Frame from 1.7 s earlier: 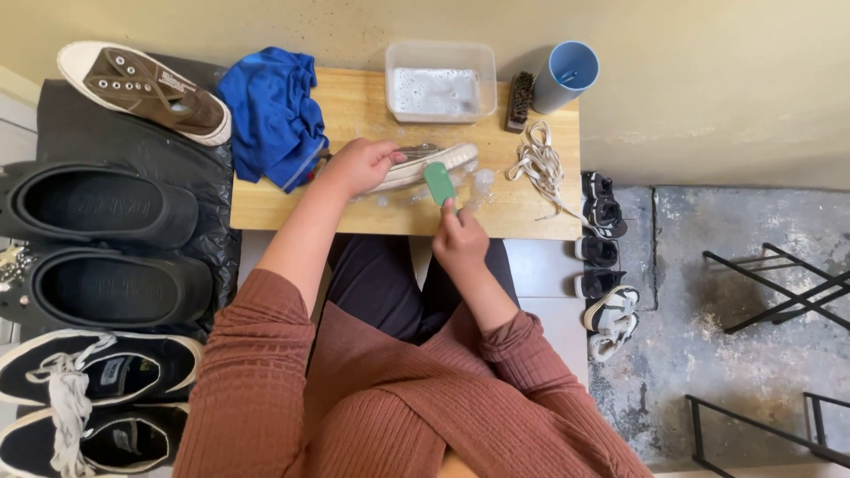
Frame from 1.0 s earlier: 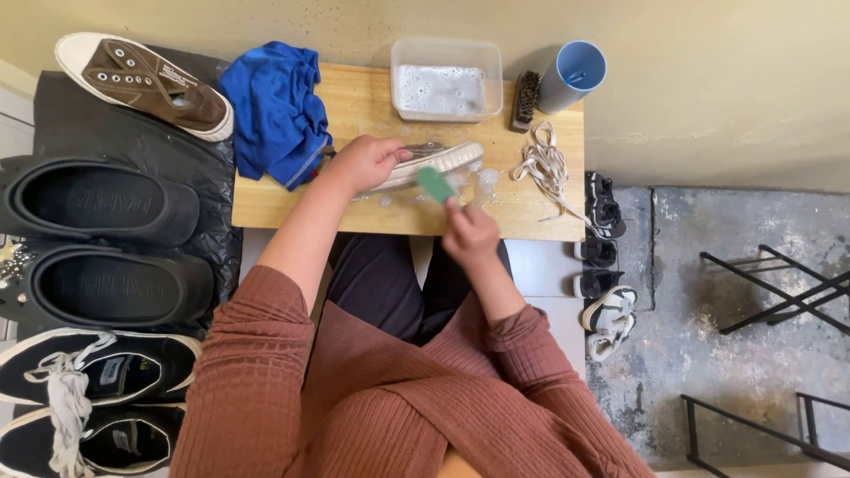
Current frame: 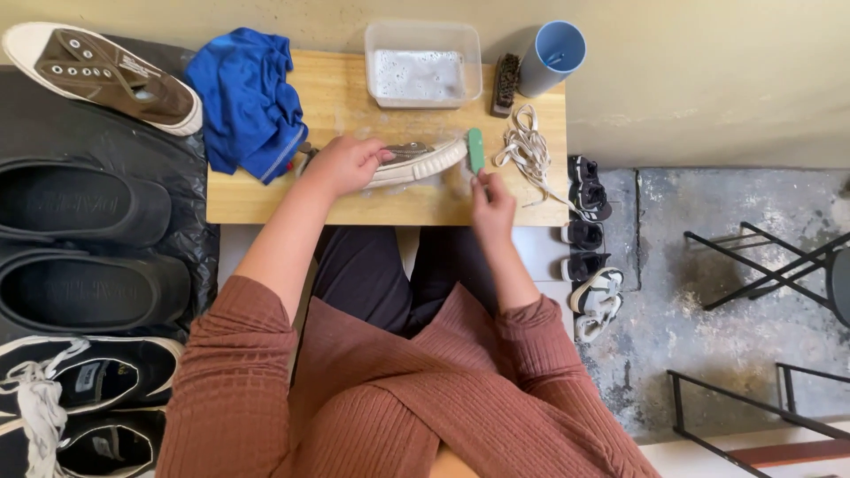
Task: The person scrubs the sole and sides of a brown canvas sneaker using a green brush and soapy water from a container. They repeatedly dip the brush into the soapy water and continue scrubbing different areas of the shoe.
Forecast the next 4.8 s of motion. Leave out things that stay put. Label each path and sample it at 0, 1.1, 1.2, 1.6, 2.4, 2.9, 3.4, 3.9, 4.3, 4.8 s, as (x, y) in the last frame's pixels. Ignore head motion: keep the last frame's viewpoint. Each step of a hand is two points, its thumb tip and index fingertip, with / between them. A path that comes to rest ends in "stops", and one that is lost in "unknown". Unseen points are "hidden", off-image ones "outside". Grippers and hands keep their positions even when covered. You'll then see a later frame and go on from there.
brown canvas sneaker: (390, 162) (380, 168) (382, 166) (382, 168) (384, 172) (370, 174) (374, 162) (369, 156) (378, 157) (384, 163)
green scrub brush: (475, 155) (463, 149) (441, 164) (465, 147) (468, 156) (449, 170) (445, 170) (413, 168) (434, 154) (442, 165)
left hand: (386, 156)/(386, 157) (379, 162)/(378, 162) (379, 160)/(378, 161) (363, 160)/(375, 162) (359, 164)/(374, 167) (352, 164)/(365, 164) (360, 151)/(365, 154) (360, 143)/(365, 146) (364, 149)/(372, 151) (370, 154)/(375, 163)
right hand: (476, 181)/(476, 186) (471, 177)/(468, 175) (450, 194)/(451, 192) (474, 167)/(481, 174) (475, 179)/(486, 193) (458, 199)/(460, 210) (450, 199)/(458, 220) (420, 210)/(422, 185) (443, 198)/(441, 176) (445, 199)/(450, 187)

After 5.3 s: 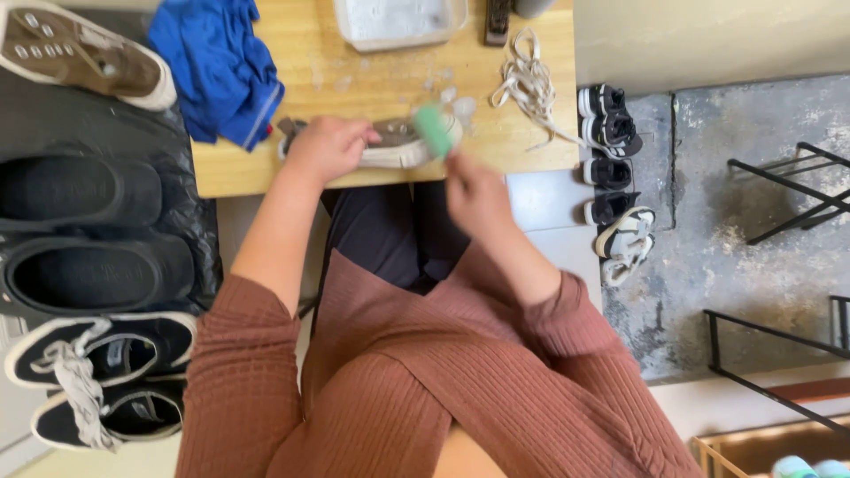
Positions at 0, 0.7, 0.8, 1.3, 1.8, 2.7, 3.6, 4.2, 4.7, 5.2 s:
brown canvas sneaker: (379, 142) (377, 143) (377, 143) (377, 136) (371, 139) (344, 57) (333, 80) (361, 84) (363, 78) (367, 86)
green scrub brush: (434, 134) (468, 155) (446, 161) (471, 144) (508, 119) outside outside (395, 26) (399, 28) (398, 38)
left hand: (367, 138)/(370, 140) (390, 163)/(385, 155) (390, 163)/(386, 156) (386, 159)/(374, 132) (399, 177)/(394, 158) (329, 51)/(337, 65) (286, 27)/(332, 39) (335, 38)/(354, 49) (334, 35)/(357, 44) (336, 53)/(354, 62)
right hand: (451, 172)/(446, 168) (470, 191)/(473, 188) (452, 195)/(453, 186) (476, 179)/(476, 177) (517, 149)/(517, 146) outside/(448, 6) outside (419, 69)/(421, 77) (423, 67)/(425, 84) (420, 75)/(420, 92)

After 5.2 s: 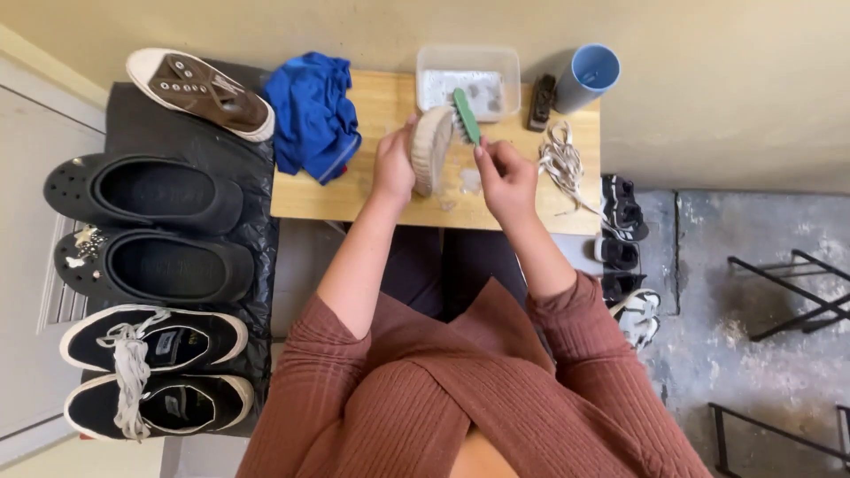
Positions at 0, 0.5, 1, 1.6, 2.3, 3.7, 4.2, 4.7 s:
brown canvas sneaker: (430, 151) (427, 151) (423, 156) (424, 154) (419, 156) (418, 195) (431, 192) (432, 188)
green scrub brush: (467, 119) (461, 124) (451, 143) (464, 135) (448, 151) (467, 190) (431, 230) (476, 184)
left hand: (410, 123)/(423, 132) (407, 121)/(421, 128) (410, 128)/(424, 138) (405, 125)/(421, 137) (404, 125)/(416, 135) (403, 182)/(400, 203) (417, 175)/(417, 206) (417, 162)/(422, 191)
right hand: (480, 149)/(478, 162) (473, 156)/(474, 173) (466, 173)/(474, 193) (473, 164)/(472, 180) (459, 183)/(464, 206) (482, 213)/(482, 223) (453, 259)/(452, 268) (495, 214)/(493, 220)

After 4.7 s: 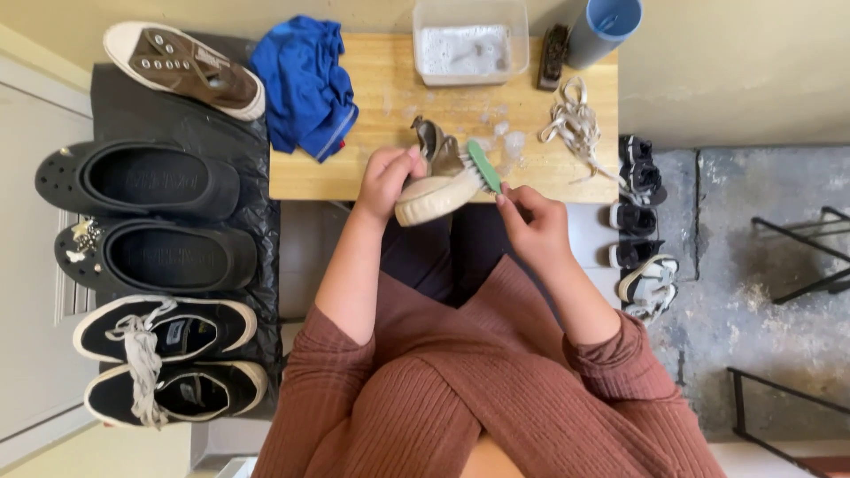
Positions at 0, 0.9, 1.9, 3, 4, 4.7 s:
brown canvas sneaker: (437, 175) (463, 110) (431, 104) (434, 121) (428, 141) (419, 136)
green scrub brush: (483, 169) (529, 118) (472, 120) (475, 129) (462, 35) (487, 64)
left hand: (420, 149)/(427, 179) (446, 111)/(457, 117) (437, 107)/(434, 117) (421, 140)/(418, 119) (383, 145)/(400, 135) (389, 138)/(403, 119)
right hand: (504, 200)/(502, 207) (549, 156)/(545, 167) (490, 163)/(487, 150) (491, 136)/(492, 149) (473, 49)/(479, 49) (499, 88)/(497, 90)

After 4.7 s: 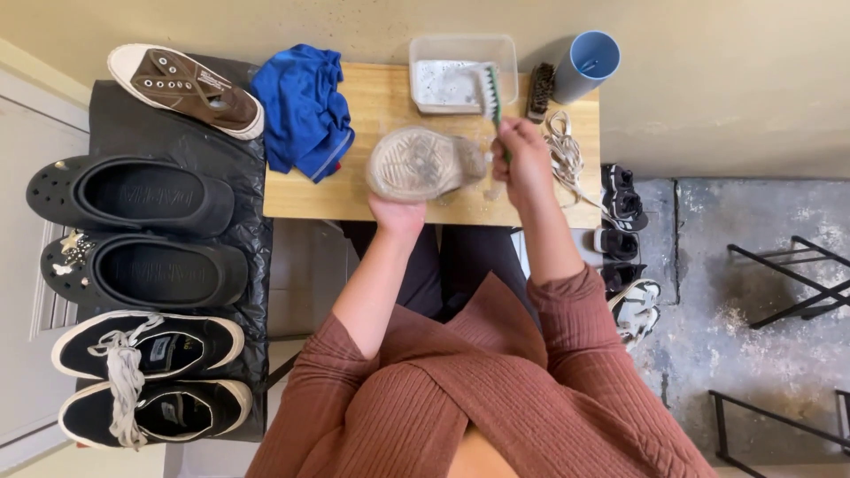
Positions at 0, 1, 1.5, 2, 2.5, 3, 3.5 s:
brown canvas sneaker: (422, 165) (439, 153) (438, 150) (439, 153) (446, 148) (442, 155) (435, 162)
green scrub brush: (493, 101) (414, 176) (445, 183) (442, 190) (418, 151) (429, 180) (448, 205)
left hand: (393, 165)/(407, 148) (388, 160)/(398, 160) (390, 151)/(413, 147) (390, 156)/(410, 153) (405, 156)/(425, 160) (391, 154)/(414, 155) (388, 161)/(412, 161)
right hand: (503, 124)/(501, 125) (434, 217)/(425, 206) (462, 222)/(456, 210) (465, 225)/(456, 211) (454, 188)/(438, 173) (458, 210)/(444, 199) (472, 230)/(463, 221)

